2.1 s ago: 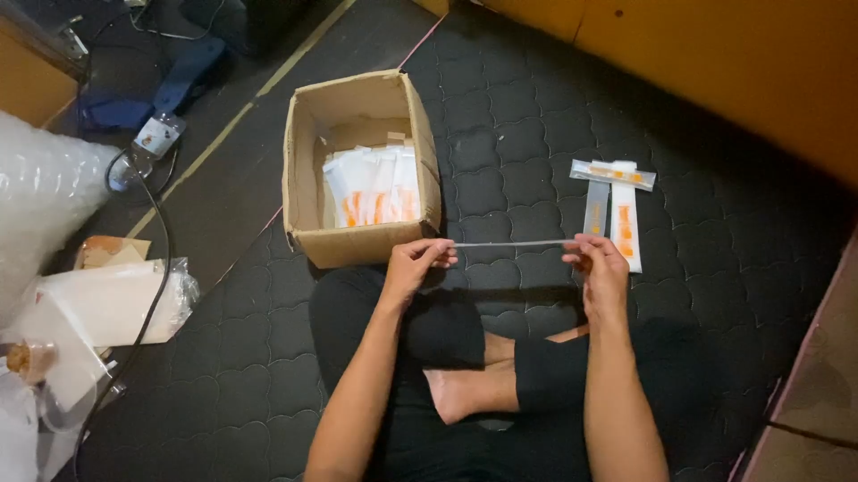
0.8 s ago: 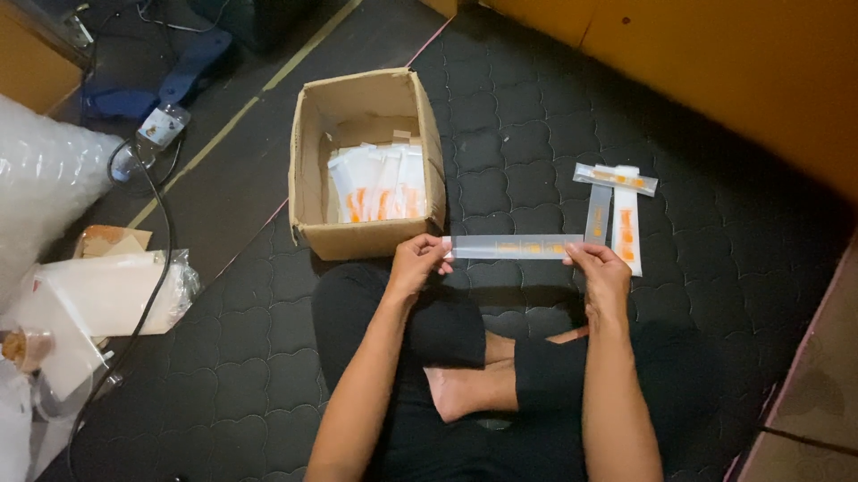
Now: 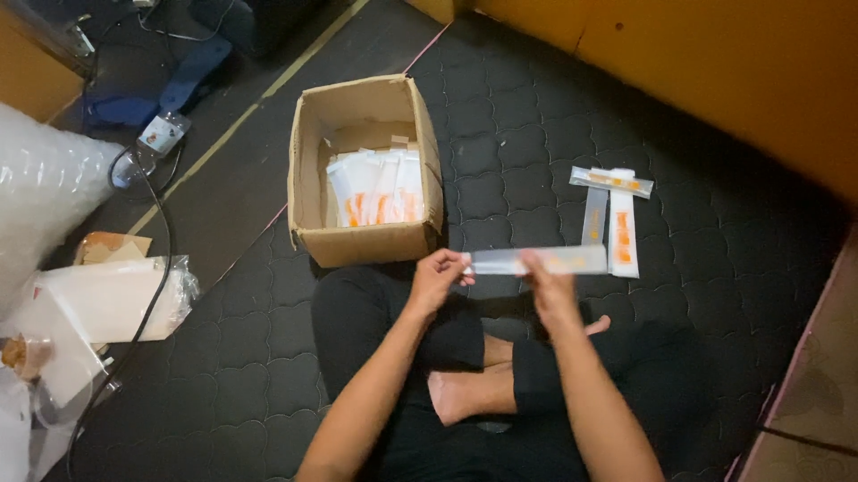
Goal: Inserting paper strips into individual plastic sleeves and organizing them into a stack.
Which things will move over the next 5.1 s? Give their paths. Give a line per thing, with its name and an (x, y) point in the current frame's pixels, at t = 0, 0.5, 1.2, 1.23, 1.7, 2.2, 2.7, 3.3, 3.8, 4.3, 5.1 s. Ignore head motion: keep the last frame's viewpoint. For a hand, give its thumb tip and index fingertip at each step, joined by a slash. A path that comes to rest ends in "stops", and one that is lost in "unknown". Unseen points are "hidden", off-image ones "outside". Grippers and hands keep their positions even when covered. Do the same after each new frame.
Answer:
clear plastic sleeve with orange print: (535, 261) (520, 252) (517, 252) (520, 250) (517, 256) (505, 229) (501, 242) (503, 242) (504, 241) (532, 221) (532, 240)
left hand: (467, 262)/(467, 259) (455, 256)/(454, 255) (459, 262)/(457, 259) (461, 266)/(459, 263) (507, 323)/(506, 320) (500, 211)/(501, 210) (501, 179)/(502, 179) (503, 178)/(504, 178) (503, 178)/(505, 178) (486, 171)/(488, 169) (465, 244)/(468, 243)
right hand: (523, 251)/(534, 249) (570, 241)/(574, 251) (570, 235)/(573, 241) (570, 231)/(573, 236) (508, 200)/(512, 205) (494, 224)/(500, 230) (493, 275)/(491, 282) (497, 282)/(492, 285) (498, 278)/(494, 286) (562, 264)/(558, 266) (585, 235)/(589, 239)

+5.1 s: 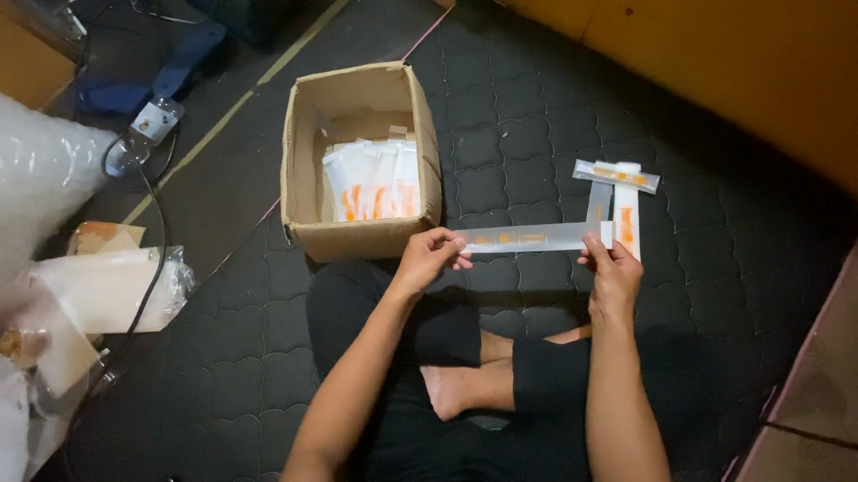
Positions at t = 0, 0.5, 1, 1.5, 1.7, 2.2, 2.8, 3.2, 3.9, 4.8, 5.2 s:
clear plastic sleeve with orange print: (532, 238) (542, 257) (535, 257) (526, 255) (525, 254) (526, 257) (528, 252) (515, 256) (510, 251) (498, 231) (499, 230)
left hand: (463, 242)/(466, 240) (480, 257)/(483, 257) (468, 259)/(472, 258) (462, 257)/(466, 256) (461, 257)/(466, 256) (461, 257)/(466, 256) (504, 313)/(503, 308) (529, 338)/(524, 330) (502, 203)/(504, 206) (496, 180)/(499, 181) (499, 179)/(500, 182)
right hand: (587, 233)/(591, 238) (541, 257)/(540, 259) (551, 252)/(555, 255) (583, 243)/(584, 252) (581, 244)/(583, 252) (558, 249)/(562, 259) (542, 210)/(539, 217) (510, 215)/(507, 219) (505, 233)/(500, 236) (499, 280)/(488, 281) (499, 281)/(487, 282)

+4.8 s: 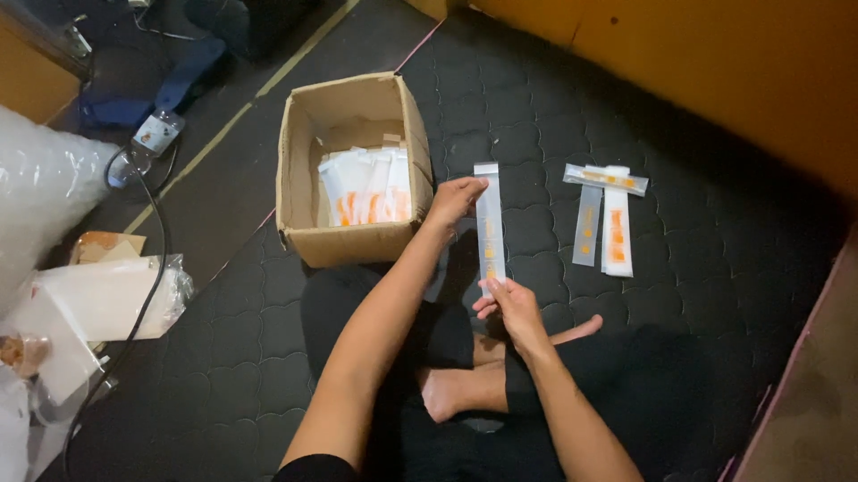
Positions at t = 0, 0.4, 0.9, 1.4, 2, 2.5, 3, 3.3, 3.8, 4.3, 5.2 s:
clear plastic sleeve with orange print: (489, 232) (490, 231) (491, 231) (489, 230) (511, 222) (495, 246) (501, 249) (512, 259) (505, 253) (504, 256) (508, 280)
left hand: (486, 182)/(489, 183) (489, 182)/(491, 185) (489, 181)/(492, 186) (489, 181)/(491, 185) (469, 185)/(470, 186) (444, 250)/(443, 251) (451, 254)/(449, 254) (461, 262)/(459, 262) (458, 260)/(455, 261) (459, 269)/(457, 268) (506, 270)/(504, 255)
right hand: (490, 280)/(480, 282) (490, 281)/(479, 282) (488, 279)/(477, 281) (487, 279)/(477, 279) (551, 260)/(540, 262) (557, 243)/(553, 252) (531, 253)/(527, 262) (477, 265)/(476, 274) (560, 240)/(555, 246) (557, 240)/(554, 243) (509, 229)/(505, 235)

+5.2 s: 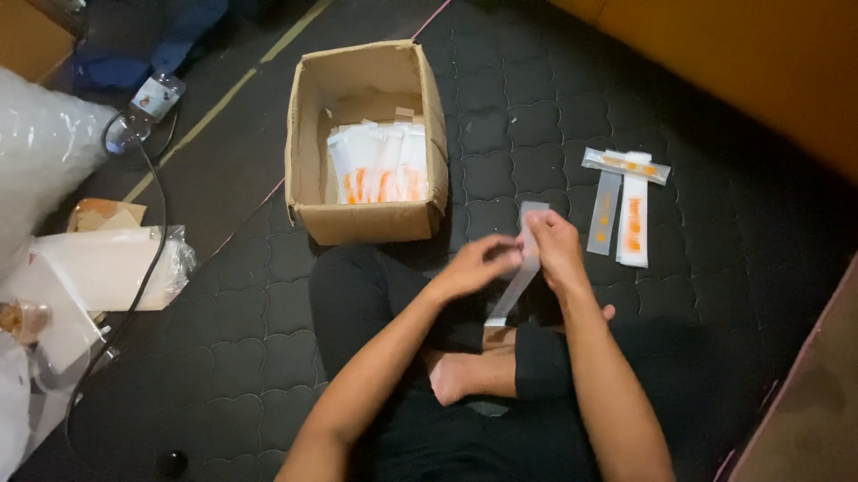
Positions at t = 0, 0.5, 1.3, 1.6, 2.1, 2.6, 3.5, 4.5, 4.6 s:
clear plastic sleeve with orange print: (523, 268) (524, 246) (516, 230) (516, 229) (518, 230) (520, 254) (520, 233) (510, 208) (509, 209)
left hand: (525, 258)/(521, 243) (524, 191)/(523, 197) (514, 163)/(514, 169) (514, 159)/(514, 164) (519, 163)/(520, 169) (516, 296)/(521, 295) (506, 266)/(480, 235) (513, 156)/(512, 158) (516, 157)/(516, 158)
right hand: (527, 216)/(522, 222) (521, 224)/(521, 228) (514, 268)/(510, 266) (514, 267)/(511, 267) (507, 267)/(506, 268) (529, 235)/(519, 222) (518, 219)/(523, 193) (511, 268)/(510, 262) (510, 270)/(509, 262)

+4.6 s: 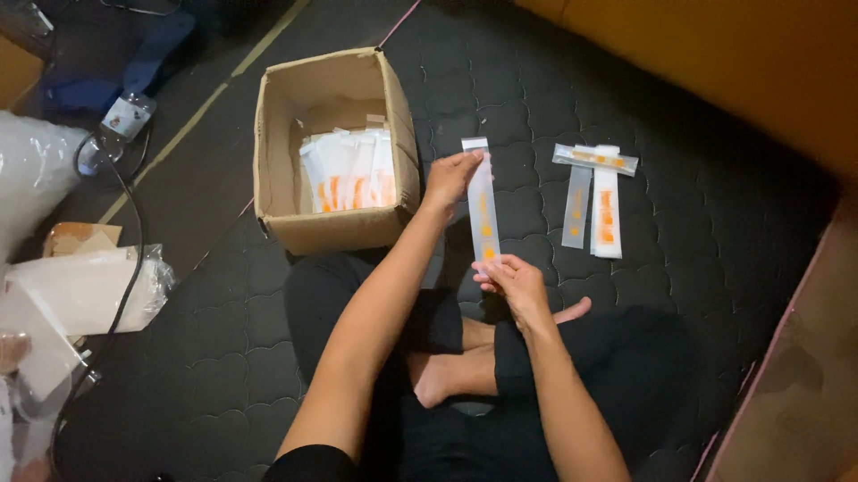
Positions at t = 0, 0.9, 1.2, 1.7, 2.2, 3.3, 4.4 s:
clear plastic sleeve with orange print: (481, 205) (522, 192) (565, 209) (575, 210) (579, 203) (586, 200) (586, 200)
left hand: (484, 153)/(486, 155) (515, 153)/(520, 145) (559, 175)/(559, 182) (543, 190)/(543, 197) (526, 221)/(530, 221) (503, 238)/(504, 233) (361, 181)/(358, 178)
right hand: (486, 265)/(485, 257) (527, 244)/(541, 217) (567, 246)/(573, 232) (575, 242)/(580, 230) (576, 233)/(583, 219) (561, 232)/(581, 219) (403, 203)/(411, 188)

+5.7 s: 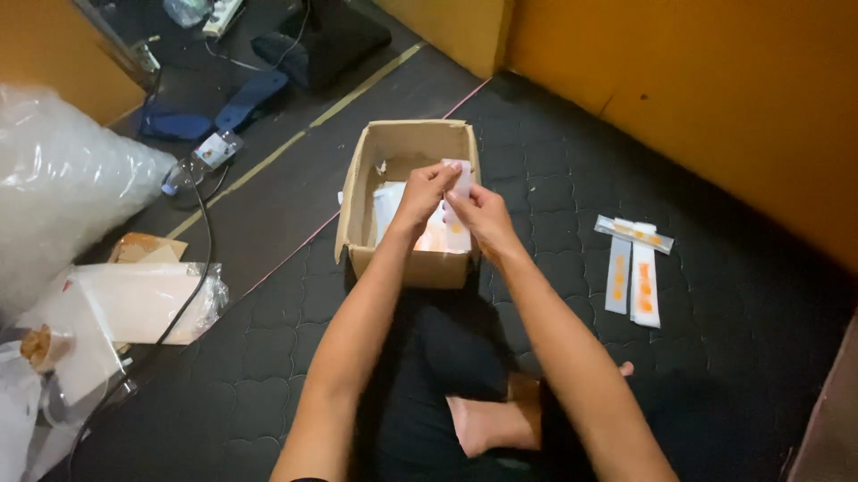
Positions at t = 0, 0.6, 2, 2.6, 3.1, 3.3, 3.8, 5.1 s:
clear plastic sleeve with orange print: (457, 205) (552, 268) (553, 299) (556, 289) (553, 286) (553, 288) (554, 288) (545, 287)
left hand: (456, 167)/(460, 172) (557, 241)/(553, 252) (506, 281)/(508, 271) (502, 275)/(502, 270) (501, 269)/(500, 265) (501, 269)/(500, 265) (499, 276)/(500, 272) (542, 234)/(542, 234)
right hand: (449, 196)/(449, 191) (539, 301)/(539, 288) (582, 317)/(583, 304) (609, 295)/(617, 293) (608, 295)/(613, 293) (606, 297)/(612, 299) (606, 294)/(609, 296) (547, 310)/(529, 313)

